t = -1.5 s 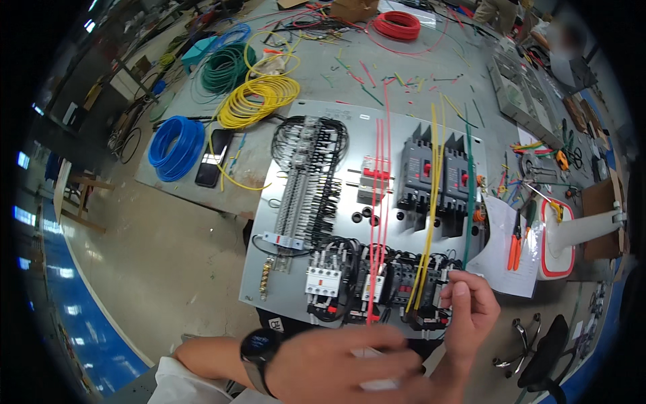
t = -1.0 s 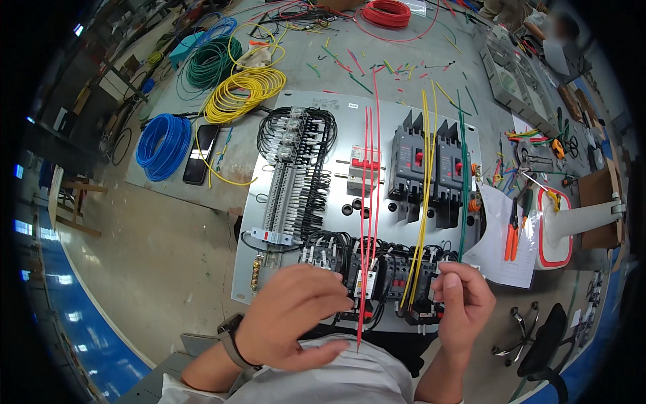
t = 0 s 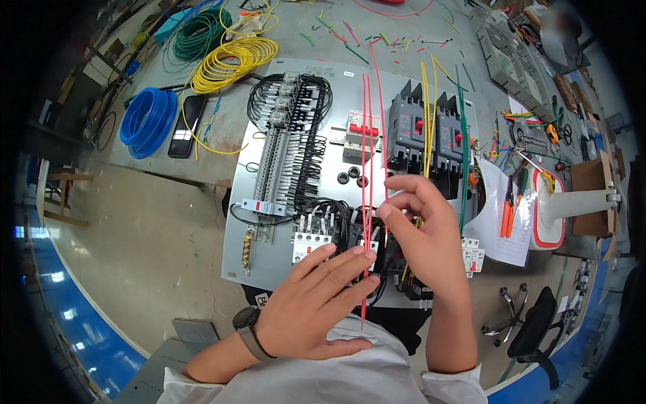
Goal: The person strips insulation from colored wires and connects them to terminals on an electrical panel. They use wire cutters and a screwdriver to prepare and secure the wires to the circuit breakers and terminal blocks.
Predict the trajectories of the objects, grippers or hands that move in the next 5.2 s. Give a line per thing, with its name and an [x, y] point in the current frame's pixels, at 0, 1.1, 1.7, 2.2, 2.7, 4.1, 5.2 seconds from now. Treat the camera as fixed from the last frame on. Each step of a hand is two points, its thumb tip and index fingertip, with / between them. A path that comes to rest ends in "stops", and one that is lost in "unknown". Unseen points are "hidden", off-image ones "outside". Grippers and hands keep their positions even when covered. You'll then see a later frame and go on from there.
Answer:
bunch of cut red wires: [368, 187] [375, 196] [383, 194] [385, 195] [394, 190] [388, 334] [365, 280]
left hand: [370, 342]/[376, 280] [362, 335]/[367, 285] [356, 331]/[365, 284] [355, 331]/[363, 284] [343, 327]/[370, 294] [359, 333]/[354, 332] [355, 296]/[371, 297]
right hand: [387, 209]/[389, 188] [370, 297]/[377, 253] [367, 302]/[372, 253] [362, 305]/[370, 248] [364, 315]/[376, 246] [375, 326]/[358, 314] [506, 209]/[514, 200]

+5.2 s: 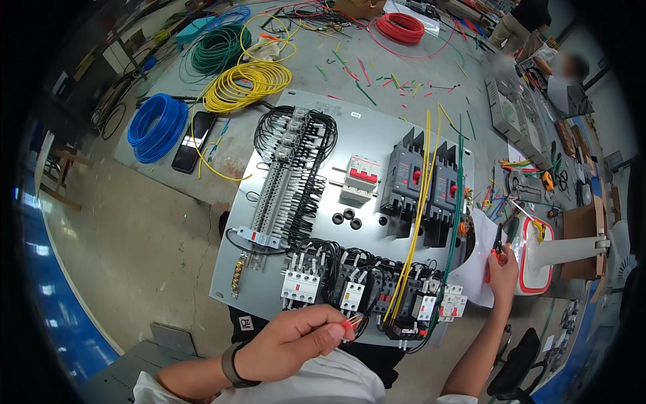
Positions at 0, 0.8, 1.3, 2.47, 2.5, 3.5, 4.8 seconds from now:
bunch of cut red wires: [350, 323] [363, 333] [388, 353] outside outside [506, 277] [493, 208]
orange-handled wire stripper: [497, 252] [459, 339] [408, 355] [501, 252] [503, 254] stops
left hand: [338, 332]/[353, 334] [351, 340]/[371, 331] [372, 362]/[392, 344] outside outside outside [345, 351]/[344, 349]
right hand: [494, 256]/[504, 248] [432, 344]/[451, 308] [404, 360]/[411, 321] [504, 248]/[512, 237] [504, 253]/[510, 240] [478, 315]/[460, 319] [489, 234]/[490, 243]

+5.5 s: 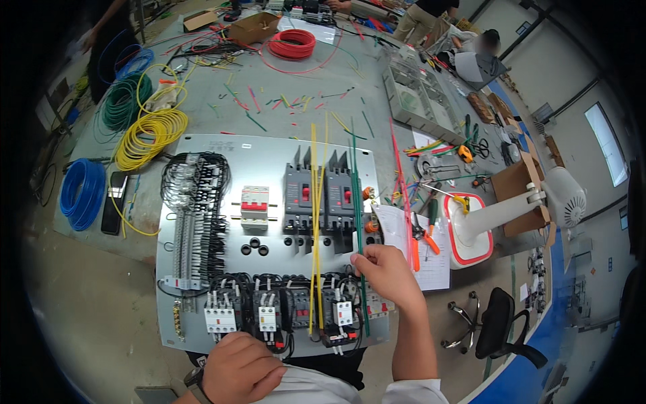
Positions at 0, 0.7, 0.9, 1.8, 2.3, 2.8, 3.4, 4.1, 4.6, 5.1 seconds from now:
bunch of cut green wires: [359, 232] [433, 199] [425, 199] [425, 209] stops
bunch of cut yellow wires: [316, 230] [316, 230] [316, 230] [318, 233] [393, 179] [386, 166] [384, 176] [389, 183] stops
long coiled yellow wire: [151, 139] [151, 139] [151, 139] [151, 139] [151, 139] [151, 139] [151, 139] [151, 139] [157, 128] [156, 131]
left hand: [285, 370]/[282, 367] [285, 368]/[282, 366] [286, 367]/[281, 364] [286, 368]/[282, 364] [294, 365]/[284, 363] [294, 366]/[287, 361] [194, 314]/[189, 310] [116, 176]/[115, 179] [136, 75]/[136, 83] [112, 86]/[115, 84]
right hand: [356, 257]/[364, 270] [431, 211]/[435, 218] [426, 211]/[431, 213] [315, 248]/[321, 260] [399, 201]/[403, 205] [399, 204]/[402, 199] [405, 225]/[405, 213] [341, 311]/[336, 302] [312, 315]/[309, 307] [309, 316]/[308, 310]

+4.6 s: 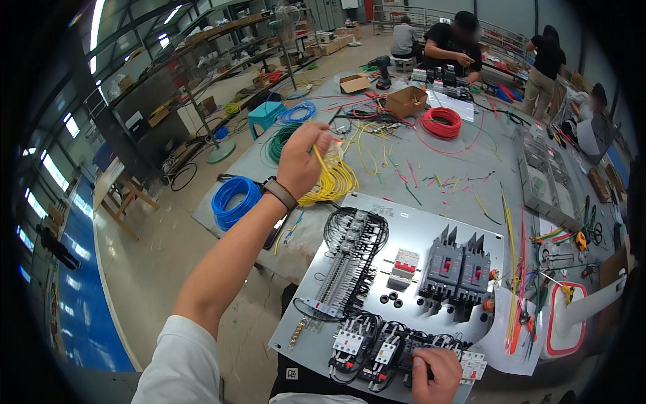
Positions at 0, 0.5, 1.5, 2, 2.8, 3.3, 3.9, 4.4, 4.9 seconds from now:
long coiled yellow wire: [327, 178] [321, 178] [326, 179] [322, 180] [323, 178] [312, 181] [311, 184] [312, 184] [316, 183]
left hand: [328, 137]/[325, 142] [295, 133]/[295, 131] [327, 164]/[332, 153] [333, 199]/[330, 169] [306, 197]/[301, 187] [276, 184]/[288, 179] [278, 168]/[277, 155] [278, 146]/[289, 148] [272, 148]/[281, 154]
right hand: [420, 359]/[421, 353] [417, 359]/[419, 354] [383, 230]/[378, 197] [344, 151]/[339, 145] [373, 68]/[379, 82] [361, 26]/[347, 45] outside [350, 3]/[333, 36] outside

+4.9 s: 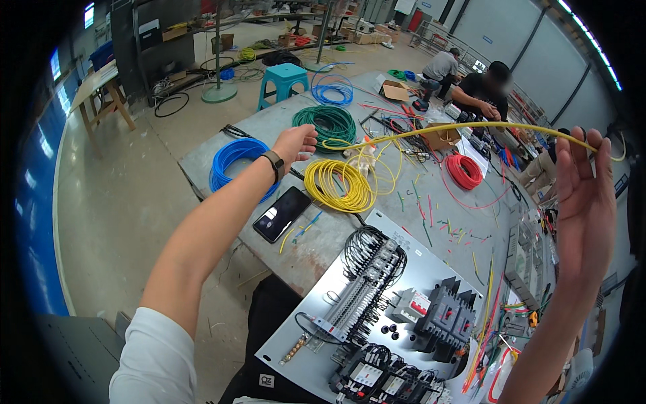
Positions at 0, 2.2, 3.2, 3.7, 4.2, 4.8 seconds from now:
long coiled yellow wire: [340, 185] [391, 300] outside outside [411, 399] outside
left hand: [311, 127]/[314, 137] [290, 254]/[274, 252] outside outside [318, 383]/[318, 376] outside/[370, 402]

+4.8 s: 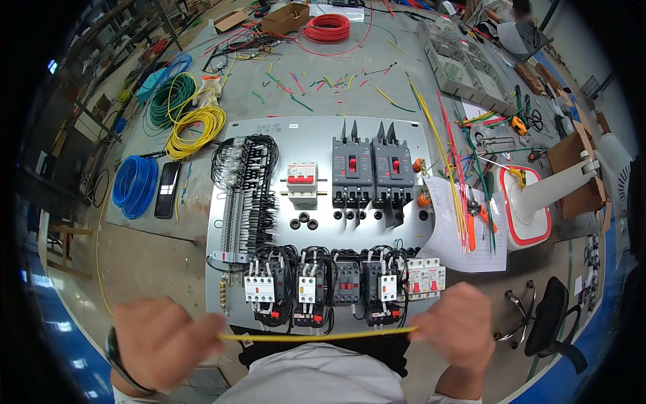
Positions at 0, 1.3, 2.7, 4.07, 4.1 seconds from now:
long coiled yellow wire: [318, 337] [326, 319] [350, 66] [333, 159] [333, 158]
left hand: [227, 342]/[210, 326] [215, 326]/[200, 315] [109, 84]/[123, 66] [249, 81]/[265, 64] [249, 79]/[265, 62]
right hand: [406, 335]/[416, 322] [436, 303]/[433, 295] [362, 217]/[361, 208] [351, 198]/[345, 193] [351, 199]/[345, 193]

